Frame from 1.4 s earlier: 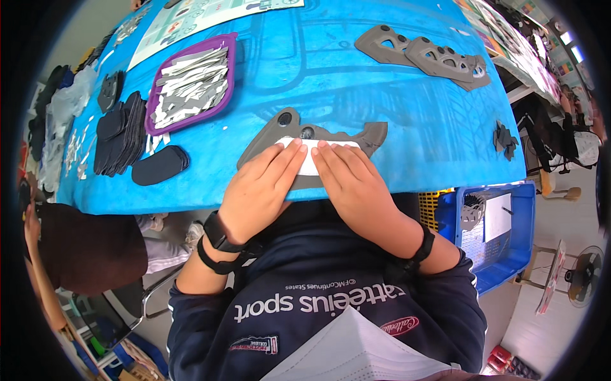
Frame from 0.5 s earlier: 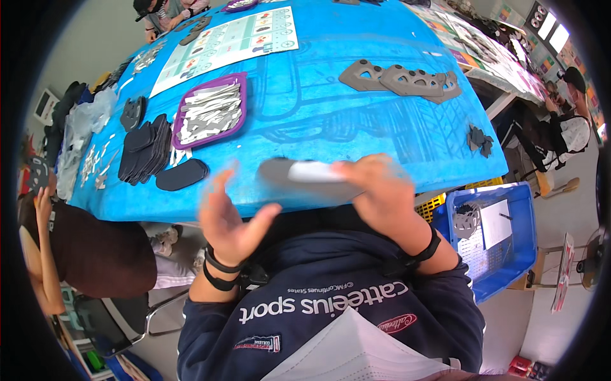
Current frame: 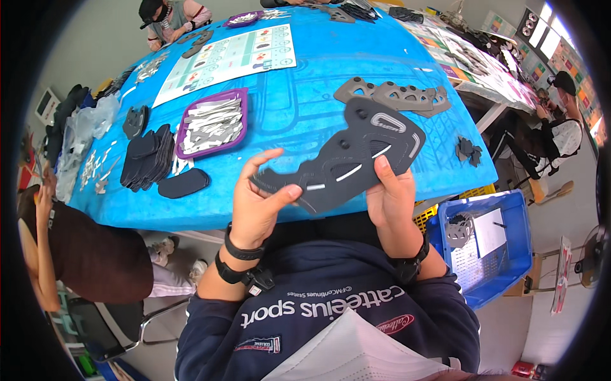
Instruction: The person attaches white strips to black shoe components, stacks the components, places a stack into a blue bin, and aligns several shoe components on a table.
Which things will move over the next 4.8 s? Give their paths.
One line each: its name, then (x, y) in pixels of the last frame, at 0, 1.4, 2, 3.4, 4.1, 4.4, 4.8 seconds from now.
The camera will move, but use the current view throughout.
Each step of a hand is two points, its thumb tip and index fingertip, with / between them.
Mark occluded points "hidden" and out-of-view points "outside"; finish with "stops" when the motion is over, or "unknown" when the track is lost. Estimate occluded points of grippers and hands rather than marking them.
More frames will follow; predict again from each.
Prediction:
black shoe component with white backing: (351, 160) (511, 133) (495, 137) (444, 103) stops
black and grey shoe component with cutouts: (401, 98) (401, 98) (383, 98) (330, 97) (319, 54) (320, 51) (222, 60)
black and grey shoe component with cutouts: (357, 91) (357, 91) (357, 91) (357, 91) (334, 76) (329, 79) (333, 94)
black and grey shoe component with cutouts: (433, 103) (433, 103) (423, 97) (387, 100) (391, 104) stops
left hand: (299, 189)/(292, 163) (394, 125)/(400, 102) (418, 117)/(419, 108) (363, 111)/(361, 108) (310, 58)/(308, 53) (305, 59)/(303, 53) (180, 114)/(176, 103)
right hand: (379, 155)/(377, 137) (515, 166)/(521, 160) (505, 166)/(510, 159) (383, 130)/(378, 122) (347, 90)/(349, 98) (332, 77)/(329, 89) (365, 68)/(385, 63)

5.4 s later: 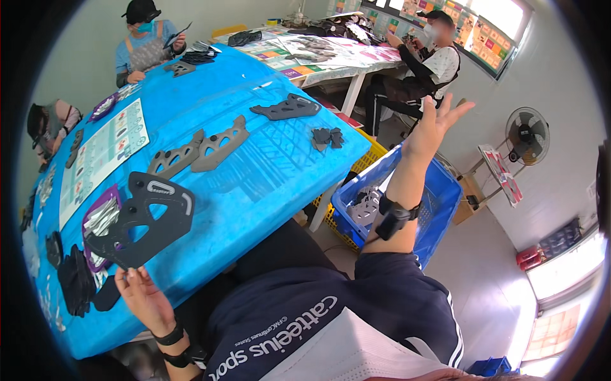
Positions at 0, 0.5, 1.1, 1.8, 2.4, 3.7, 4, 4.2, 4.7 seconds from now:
black and grey shoe component with cutouts: (145, 222) (173, 240) stops
left hand: (128, 274)/(122, 265) (152, 289)/(121, 276) (179, 295)/(158, 270) (164, 295)/(144, 270) (163, 299)/(152, 278) (313, 237)/(328, 212) (317, 226)/(333, 204) (321, 222)/(336, 202) (307, 239)/(315, 227)
right hand: (425, 95)/(467, 102) (294, 215)/(309, 152) (163, 56)/(196, 51) (290, 228)/(321, 148) (257, 226)/(223, 187) outside outside outside (287, 210)/(281, 199)

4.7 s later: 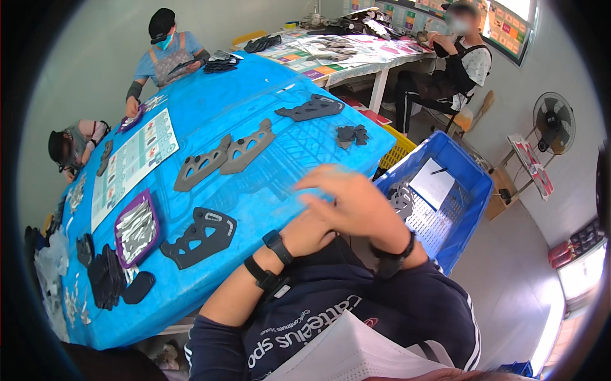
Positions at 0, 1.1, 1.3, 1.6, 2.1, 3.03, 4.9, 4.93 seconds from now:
left hand: (333, 236)/(341, 224) (356, 274)/(363, 268) (355, 276)/(363, 271) (352, 278)/(359, 271) (348, 277)/(358, 266) (211, 262)/(212, 253) (240, 315)/(247, 311) (239, 315)/(246, 311)
right hand: (308, 206)/(302, 197) (356, 271)/(361, 270) (359, 270)/(363, 270) (366, 267)/(368, 272) (376, 263)/(379, 264) (487, 329)/(483, 348) (497, 319)/(498, 332) (500, 304)/(505, 314)

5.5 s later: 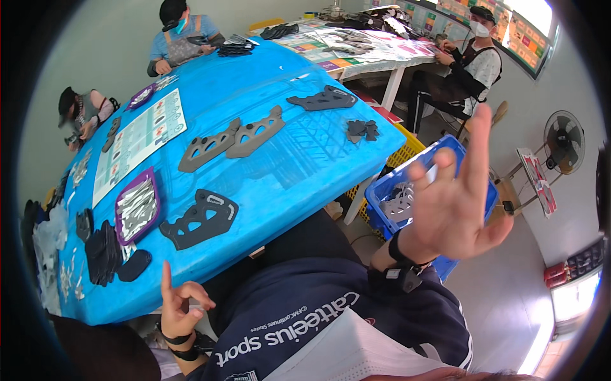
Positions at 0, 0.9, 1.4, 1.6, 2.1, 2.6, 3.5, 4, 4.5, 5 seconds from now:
left hand: (200, 311)/(161, 256) outside/(207, 376) outside/(204, 371) (166, 353)/(201, 349) (185, 267)/(169, 246) (219, 244)/(204, 223) (216, 255)/(206, 239) (162, 294)/(167, 283) (169, 290)/(182, 292) (82, 244)/(109, 289)
right hand: (322, 208)/(369, 118) (377, 284)/(363, 266) (413, 58)/(391, 129) (423, 269)/(362, 291) (318, 201)/(325, 148) (262, 223)/(251, 190) (233, 213)/(226, 195) (234, 208)/(230, 200) (237, 204)/(232, 197) (244, 196)/(240, 184)

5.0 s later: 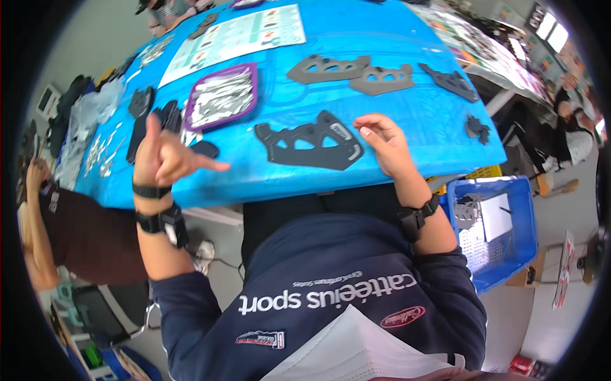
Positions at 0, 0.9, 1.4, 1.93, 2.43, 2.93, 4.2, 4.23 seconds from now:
left hand: (140, 111)/(152, 175) (136, 132)/(155, 197) (169, 138)/(176, 203) (175, 146)/(172, 192) (281, 165)/(280, 145) (269, 167)/(270, 146) (299, 176)/(306, 148) (297, 179)/(300, 150)

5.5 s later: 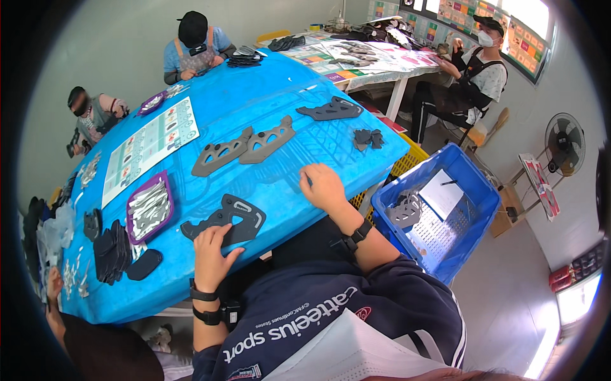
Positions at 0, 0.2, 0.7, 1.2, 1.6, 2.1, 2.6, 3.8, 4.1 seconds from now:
black and grey shoe component with cutouts: (227, 222) (228, 231) (200, 228) (223, 213) (236, 228) (292, 142) (284, 141) (276, 166) (239, 219)
left hand: (240, 251)/(229, 227) (225, 250)/(224, 230) (202, 253)/(201, 227) (167, 266)/(143, 242) (204, 251)/(197, 243) (149, 242)/(133, 226) (149, 232)/(145, 224) (211, 232)/(201, 212) (215, 244)/(212, 235)
right hand: (303, 177)/(305, 176) (304, 175)/(304, 173) (269, 271)/(248, 248) (274, 224)/(271, 188) (275, 225)/(274, 210) (323, 167)/(325, 152) (314, 163)/(318, 147) (308, 172)/(311, 148) (291, 185)/(287, 156)

